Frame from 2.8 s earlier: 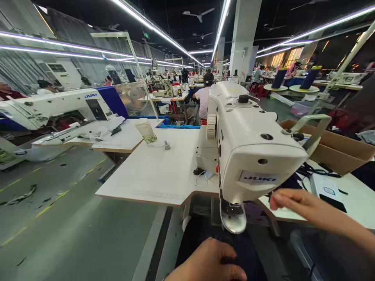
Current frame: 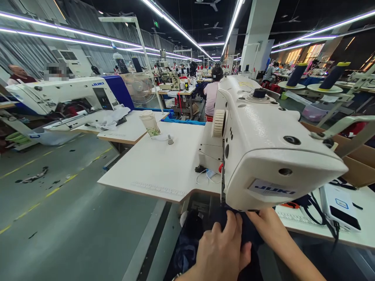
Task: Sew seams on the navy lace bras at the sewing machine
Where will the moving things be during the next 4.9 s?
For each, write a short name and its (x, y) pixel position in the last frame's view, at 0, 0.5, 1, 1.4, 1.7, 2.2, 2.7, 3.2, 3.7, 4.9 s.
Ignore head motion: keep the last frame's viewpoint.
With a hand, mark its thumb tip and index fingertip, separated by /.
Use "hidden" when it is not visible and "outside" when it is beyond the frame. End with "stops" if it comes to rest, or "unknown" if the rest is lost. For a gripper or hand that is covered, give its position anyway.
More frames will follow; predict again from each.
navy lace bra: (234, 230) (234, 227) (234, 226) (234, 225) (233, 225) (232, 224) (231, 223) (230, 223) (233, 225) (230, 234)
left hand: (244, 241)/(238, 214) (245, 240)/(238, 214) (245, 241)/(237, 214) (244, 241)/(238, 213) (244, 241)/(238, 214) (246, 242)/(238, 213) (245, 241)/(237, 212) (244, 240)/(237, 213) (245, 243)/(240, 215) (247, 264)/(246, 230)
right hand: (243, 204)/(243, 206) (243, 203)/(240, 199) (243, 204)/(238, 199) (243, 204)/(238, 203) (244, 205)/(238, 204) (243, 204)/(237, 199) (243, 205)/(238, 202) (241, 204)/(240, 210) (245, 205)/(245, 205) (249, 219)/(249, 218)

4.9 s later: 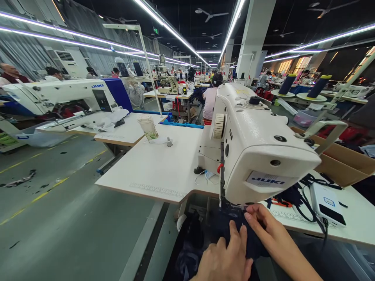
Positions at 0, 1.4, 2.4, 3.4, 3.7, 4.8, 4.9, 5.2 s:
navy lace bra: (229, 230) outside (251, 263) (247, 263) stops
left hand: (245, 259)/(243, 226) (246, 258)/(245, 271) (244, 229)/(233, 236) (245, 232)/(236, 235) (244, 234)/(238, 238) (243, 235)/(243, 243) stops
right hand: (247, 215)/(246, 215) (251, 256)/(255, 276) (281, 207)/(272, 200) (260, 241)/(251, 230) (257, 239)/(249, 230) (254, 238)/(247, 233) stops

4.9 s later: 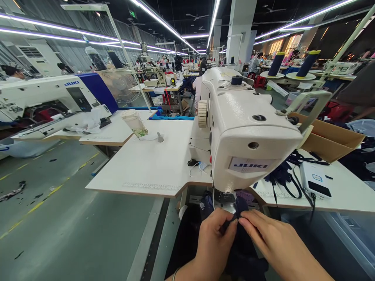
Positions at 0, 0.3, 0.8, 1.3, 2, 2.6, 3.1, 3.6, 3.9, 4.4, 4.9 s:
navy lace bra: (240, 246) (240, 246) (240, 245) (243, 243) (243, 245) (242, 242) (222, 235) (225, 237) (224, 237) (224, 236) (236, 236)
orange thread snips: hidden hidden hidden (255, 213) (251, 210) (263, 220) (261, 227) (269, 233) (269, 234) (268, 234) (263, 239)
left hand: (235, 221)/(236, 227) (235, 221)/(234, 225) (240, 221)/(237, 221) (242, 217)/(237, 218) (242, 219)/(238, 220) (241, 218)/(239, 220) (248, 249)/(256, 248) (251, 259)/(260, 254) (249, 260)/(260, 255) (249, 258)/(260, 253) (239, 240)/(241, 238)
right hand: (245, 221)/(240, 220) (245, 220)/(239, 219) (247, 225)/(240, 221) (253, 219)/(247, 211) (253, 219)/(246, 207) (245, 233)/(247, 212) (245, 219)/(253, 237) (252, 228)/(251, 237) (252, 228)/(249, 236) (252, 230)/(249, 237) (245, 231)/(247, 240)

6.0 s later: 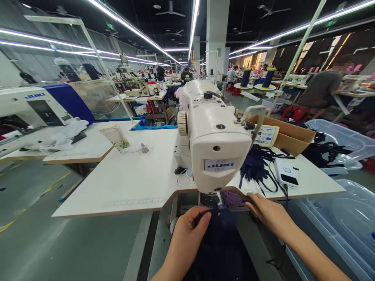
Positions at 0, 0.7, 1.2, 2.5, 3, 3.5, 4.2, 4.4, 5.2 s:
navy lace bra: (218, 246) (215, 234) (206, 234) (202, 229) stops
orange thread snips: (248, 200) (270, 188) stops
small white tag: hidden hidden hidden (219, 212) (217, 211) (218, 212) (218, 212) (219, 213) (229, 213)
left hand: (211, 212)/(213, 213) (206, 212)/(215, 209) (216, 252)/(220, 219) (212, 242)/(218, 218) (213, 244)/(220, 218) (217, 243)/(220, 218) (216, 244)/(220, 220) (217, 244)/(220, 220) (210, 244)/(217, 225)
right hand: (249, 203)/(248, 199) (235, 170)/(231, 170) (236, 188)/(231, 186) (223, 219)/(219, 212) (221, 218)/(216, 211) (224, 218)/(218, 213) (223, 217)/(219, 211) (223, 219)/(219, 212) (232, 216)/(229, 208)

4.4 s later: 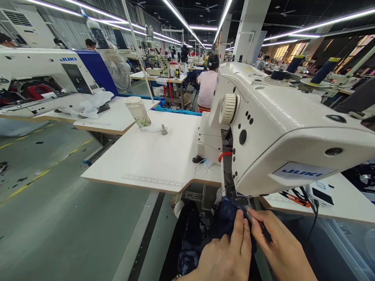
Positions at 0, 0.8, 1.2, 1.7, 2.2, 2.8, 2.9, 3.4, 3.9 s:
small white tag: (249, 215) (260, 218) (257, 221) (253, 217) (251, 217) (251, 217) (251, 217) (255, 221) (262, 223)
left hand: (240, 245)/(246, 222) (232, 243)/(240, 225) (227, 234)/(241, 219) (230, 234)/(242, 219) (230, 233)/(242, 219) (233, 232)/(242, 219) (233, 231)/(242, 219) (232, 231)/(241, 218) (230, 233)/(241, 218)
right hand: (255, 223)/(248, 214) (266, 222)/(259, 213) (265, 230)/(260, 222) (258, 226)/(253, 217) (257, 227)/(252, 217) (258, 228)/(252, 218) (258, 228)/(252, 219) (262, 228)/(256, 220) (269, 225)/(264, 218)

